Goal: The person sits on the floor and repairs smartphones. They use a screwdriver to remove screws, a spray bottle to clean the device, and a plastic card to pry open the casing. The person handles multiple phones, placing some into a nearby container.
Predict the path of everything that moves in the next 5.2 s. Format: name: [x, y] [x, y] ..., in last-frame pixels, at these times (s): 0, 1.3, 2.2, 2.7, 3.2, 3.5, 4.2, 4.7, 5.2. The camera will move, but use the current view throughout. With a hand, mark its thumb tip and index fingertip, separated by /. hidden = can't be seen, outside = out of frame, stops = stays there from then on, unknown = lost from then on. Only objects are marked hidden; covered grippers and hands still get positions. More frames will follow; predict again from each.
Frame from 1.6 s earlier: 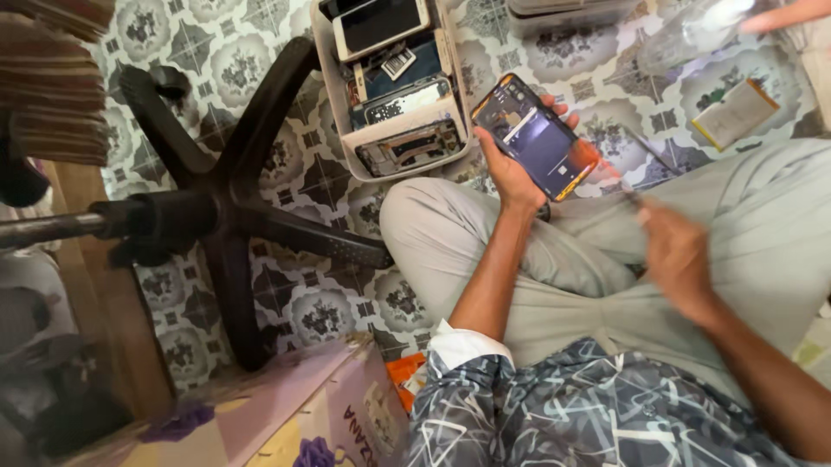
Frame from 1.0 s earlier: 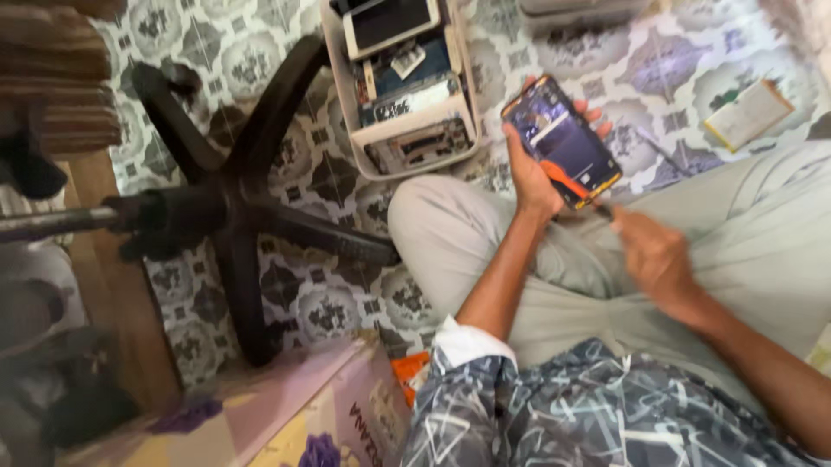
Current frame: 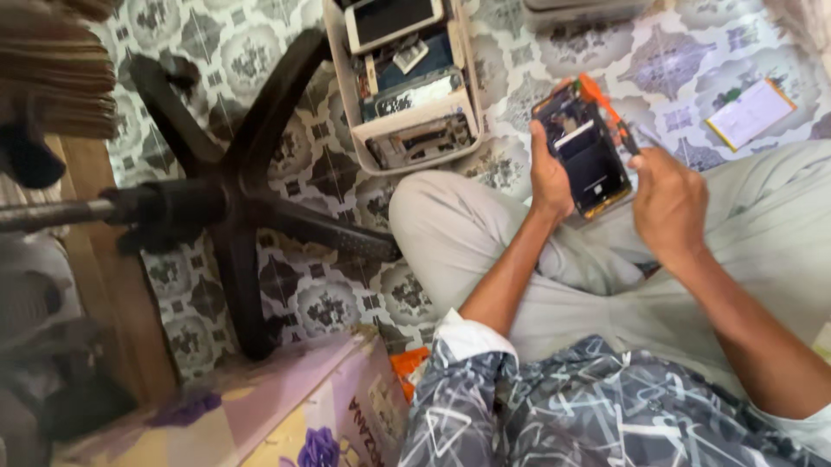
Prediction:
opened black smartphone: [582, 148] [575, 154] [550, 138] [544, 138] [553, 138] [555, 144] [577, 154] stops
orange and black toothbrush: [614, 121] [579, 149] [602, 224] [624, 203] [625, 181] [620, 178] [582, 165] [573, 163] [577, 159]
left hand: [528, 127]/[568, 96] [503, 136]/[566, 94] [492, 126]/[528, 86] [484, 128]/[519, 89] [494, 130]/[531, 94] [493, 129]/[532, 90] [523, 131]/[566, 98] [523, 131]/[569, 98] [528, 126]/[575, 98]
right hand: [630, 182]/[617, 179] [620, 194]/[616, 188] [638, 258]/[634, 245] [658, 240]/[658, 231] [650, 225]/[646, 218] [645, 213]/[644, 207] [620, 190]/[616, 184] [618, 191]/[612, 186] [622, 178]/[610, 174]

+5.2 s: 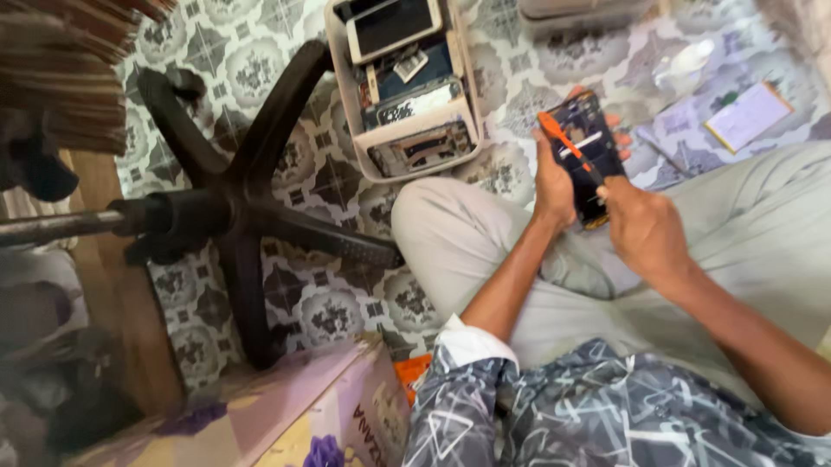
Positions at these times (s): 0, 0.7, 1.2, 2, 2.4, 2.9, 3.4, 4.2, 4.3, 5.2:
opened black smartphone: [586, 157] [568, 131] [559, 141] [562, 151] [574, 145] [579, 151] [579, 153] [580, 160] [582, 154] [550, 144]
orange and black toothbrush: [580, 158] [601, 217] [612, 217] [613, 179] [589, 158] [582, 156] [612, 121] [617, 120] [634, 156] [599, 221]
left hand: [531, 125]/[579, 97] [508, 114]/[553, 81] [497, 131]/[535, 87] [500, 135]/[540, 89] [512, 132]/[552, 86] [523, 128]/[569, 89] [521, 124]/[589, 99] [529, 127]/[588, 109] [523, 121]/[579, 103] [490, 130]/[522, 87]
right hand: [625, 177]/[614, 173] [627, 256]/[629, 247] [654, 251]/[646, 242] [632, 218]/[628, 214] [634, 186]/[624, 184] [618, 174]/[619, 174] [642, 171]/[628, 171] [645, 157]/[651, 163] [654, 193]/[658, 194] [635, 251]/[631, 240]

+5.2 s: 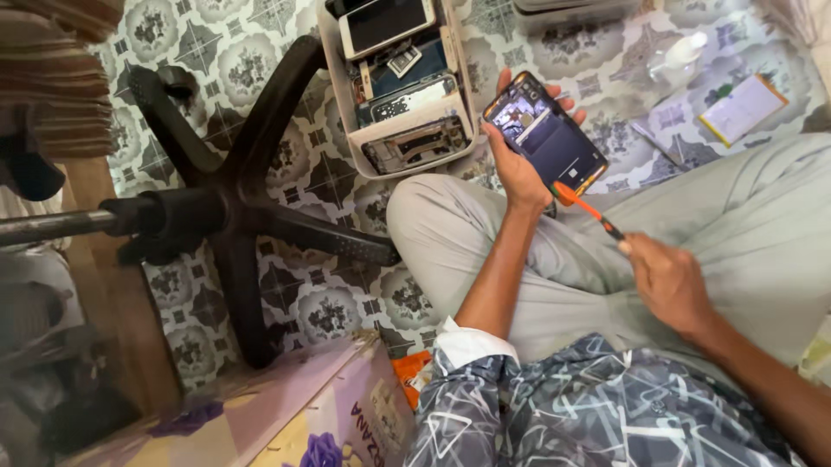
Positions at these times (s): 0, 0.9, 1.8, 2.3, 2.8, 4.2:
opened black smartphone: [545, 137] [575, 145] [580, 142] [577, 141] [563, 130] [545, 133]
orange and black toothbrush: [595, 214] [599, 139] [619, 120] [598, 143] [605, 212] [603, 205]
left hand: [485, 123]/[517, 79] [519, 124]/[559, 87] [523, 121]/[593, 100] [512, 124]/[578, 94] [497, 117]/[553, 84] [475, 119]/[523, 72]
right hand: [630, 244]/[626, 233] [622, 171]/[619, 173] [646, 158]/[643, 164] [617, 191]/[608, 188] [632, 251]/[631, 241] [632, 233]/[633, 225]

